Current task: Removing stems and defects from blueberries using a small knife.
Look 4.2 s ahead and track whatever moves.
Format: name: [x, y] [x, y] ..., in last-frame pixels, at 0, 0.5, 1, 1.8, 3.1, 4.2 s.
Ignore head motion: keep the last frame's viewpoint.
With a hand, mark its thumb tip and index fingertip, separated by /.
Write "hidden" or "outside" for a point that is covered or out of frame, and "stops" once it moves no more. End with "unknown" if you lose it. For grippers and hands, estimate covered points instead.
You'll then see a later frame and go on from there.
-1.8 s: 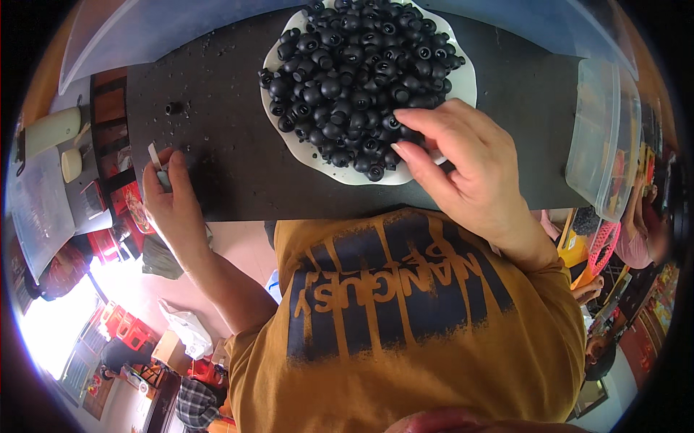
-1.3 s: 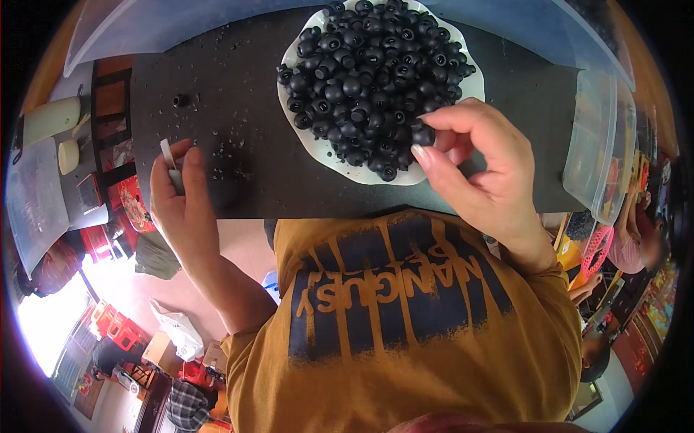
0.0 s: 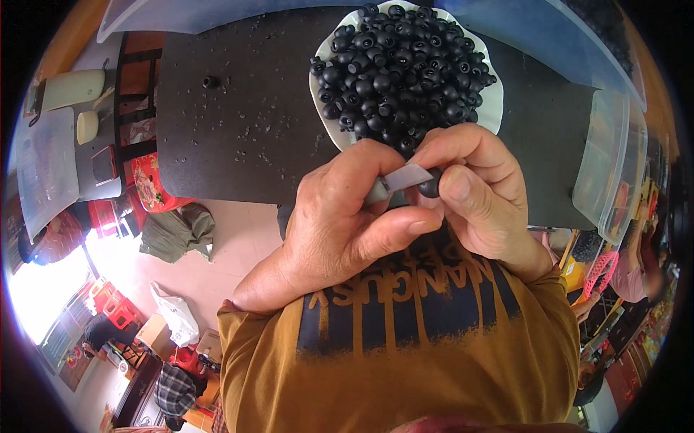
small knife: [388, 185] [398, 184] [387, 189] [370, 186] [345, 196] [331, 169]
black berry-like ball: [430, 184] [421, 192] [413, 196] [407, 190] hidden hidden
left hand: [446, 234]/[402, 181] [445, 230]/[399, 178] [445, 228]/[382, 186] [438, 224]/[361, 180] [402, 214]/[344, 190] [361, 167]/[329, 174]
right hand: [452, 175]/[419, 152] [446, 177]/[423, 172] [443, 173]/[421, 181] [445, 168]/[410, 178] unknown

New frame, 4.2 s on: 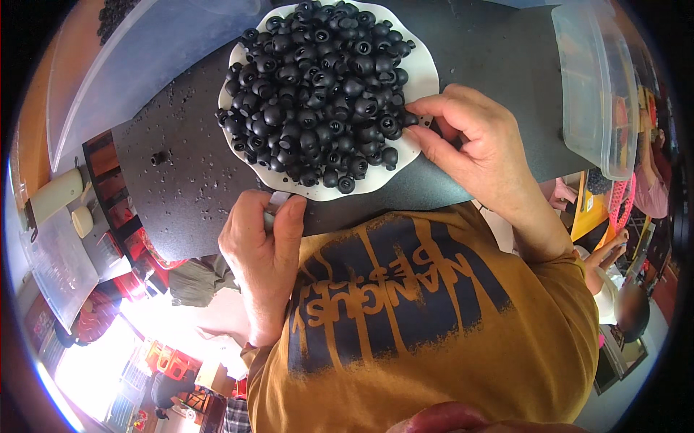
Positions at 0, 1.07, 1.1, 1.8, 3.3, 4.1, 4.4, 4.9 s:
small knife: [271, 210] [312, 229] [311, 228] [303, 229] [314, 222] [315, 215] [314, 221] [259, 249]
black berry-like ball: [412, 119] [346, 228] [345, 228] [333, 240] [320, 241] [314, 234] [313, 238] [294, 237]
left hand: [297, 199]/[274, 214] [361, 247]/[329, 227] [358, 248]/[329, 227] [357, 270]/[319, 225] [374, 272]/[313, 215] [367, 245]/[304, 209] [363, 239]/[302, 217] [319, 269]/[265, 236]
right hand: [419, 138]/[424, 120] [380, 237]/[329, 214] [373, 239]/[322, 215] [352, 240]/[319, 206] [342, 225]/[333, 232] [335, 207]/[327, 213] [335, 214]/[327, 219] [311, 202]/[307, 220]

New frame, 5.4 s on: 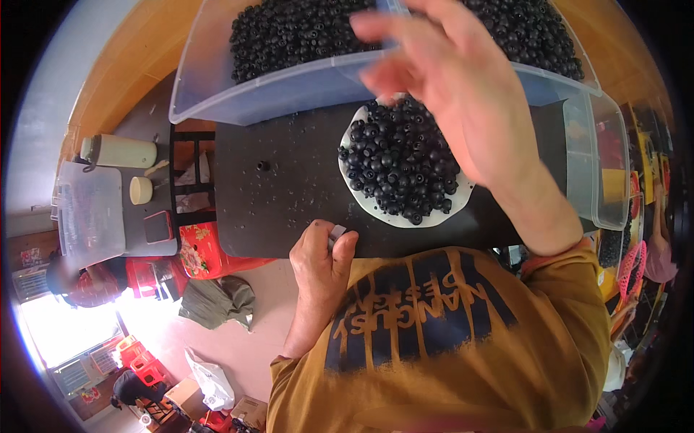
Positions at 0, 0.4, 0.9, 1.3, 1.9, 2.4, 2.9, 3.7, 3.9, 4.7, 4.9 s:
small knife: [333, 237] [356, 223] [359, 221] [369, 229] [380, 221] [394, 211] [378, 212] [378, 227] [360, 215] [371, 217] [372, 215]
black berry-like ball: [446, 205] [446, 205] [447, 201] [476, 192] [439, 184] [414, 211] [395, 214] [384, 215] [385, 211] [382, 219] [383, 217]
left hand: [353, 229]/[332, 235] [372, 220]/[353, 228] [373, 221]/[357, 228] [384, 228]/[365, 234] [414, 228]/[387, 220] [435, 231]/[395, 211] [420, 230]/[382, 210] [419, 235]/[369, 219] [408, 228]/[358, 217] [413, 230]/[362, 213] [414, 226]/[364, 212]
right hand: outside/[402, 11] [468, 184]/[470, 175] [449, 210]/[462, 201] [480, 197]/[477, 187] [461, 176]/[431, 173] [429, 195]/[408, 193] [409, 197]/[390, 197] [404, 203]/[385, 208] [401, 188]/[381, 199] stops

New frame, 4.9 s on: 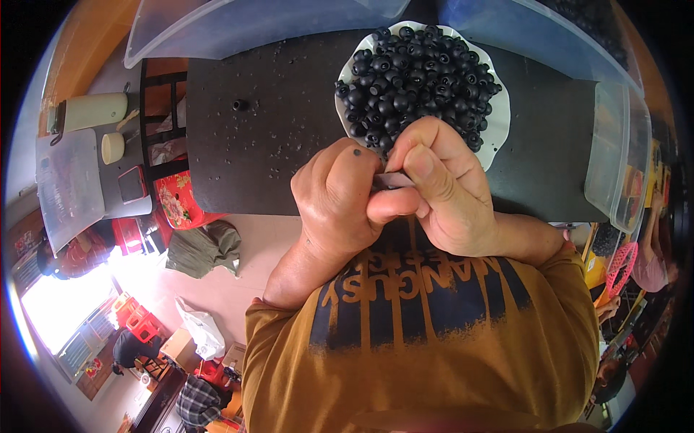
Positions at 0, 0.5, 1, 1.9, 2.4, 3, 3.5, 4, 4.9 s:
small knife: [380, 180] [335, 175] [328, 188] [397, 200] [396, 203] [382, 197] [383, 198] [382, 200] [352, 202]
black berry-like ball: [395, 185] [387, 160] hidden hidden hidden hidden hidden hidden hidden
black berry-like ball: hidden hidden hidden [496, 88] [513, 132] [404, 198] [405, 204] [403, 210] [403, 202]
left hand: [436, 205]/[368, 173] [381, 219]/[332, 184] [344, 207]/[327, 200] [419, 213]/[390, 206] [426, 217]/[393, 205] [428, 223]/[390, 188] [435, 227]/[381, 191] [438, 232]/[378, 197] [410, 230]/[348, 200]
right hand: [423, 154]/[397, 167] [416, 125]/[384, 150] unknown

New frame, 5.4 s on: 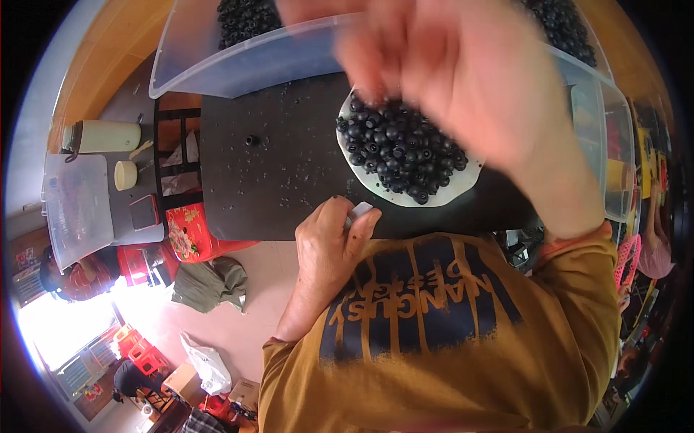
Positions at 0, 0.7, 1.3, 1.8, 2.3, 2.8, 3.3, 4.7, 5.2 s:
small knife: [354, 214] [373, 202] [373, 210] [375, 208] [377, 186] [388, 187] [394, 190] [401, 193] [409, 202]
black berry-like ball: hidden [472, 104] [490, 121] [431, 179] [408, 180] [407, 185] [409, 189] stops
left hand: [376, 213]/[351, 217] [391, 203]/[369, 206] [400, 209]/[376, 211] [416, 214]/[389, 204] [424, 200]/[393, 188] [431, 213]/[390, 189] [435, 211]/[389, 191] [438, 212]/[381, 198] [438, 216]/[388, 200]
right hand: outside [484, 116]/[477, 100] [492, 136]/[487, 119] [449, 175]/[414, 163] [426, 175]/[399, 165] [426, 168]/[403, 172] [421, 171]/[411, 174] [423, 172]/[415, 182] [428, 172]/[420, 184]

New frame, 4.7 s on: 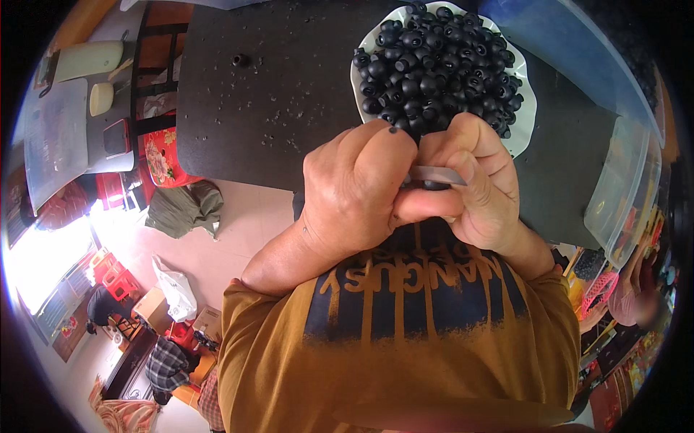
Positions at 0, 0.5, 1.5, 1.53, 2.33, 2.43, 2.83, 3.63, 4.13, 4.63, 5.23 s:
small knife: [418, 173] [425, 188] [380, 181] [380, 180] [387, 181] [387, 181] [388, 180] [393, 179] [393, 176] [187, 170] hidden
left hand: [459, 212]/[390, 173] [458, 217]/[398, 177] [424, 198]/[369, 177] [425, 197]/[369, 177] [429, 194]/[377, 179] [427, 194]/[379, 177] [427, 192]/[381, 178] [429, 192]/[384, 178] [429, 187]/[385, 175] [122, 149]/[146, 167] [281, 133]/[281, 146]
right hand: [460, 161]/[443, 170] [465, 162]/[448, 173] [531, 69]/[526, 49] [529, 69]/[524, 50] [520, 73]/[520, 61] [517, 77]/[518, 67] [516, 81]/[515, 80] [525, 112]/[527, 99] [525, 112]/[529, 105] [529, 110]/[530, 99] [517, 105]/[524, 92]

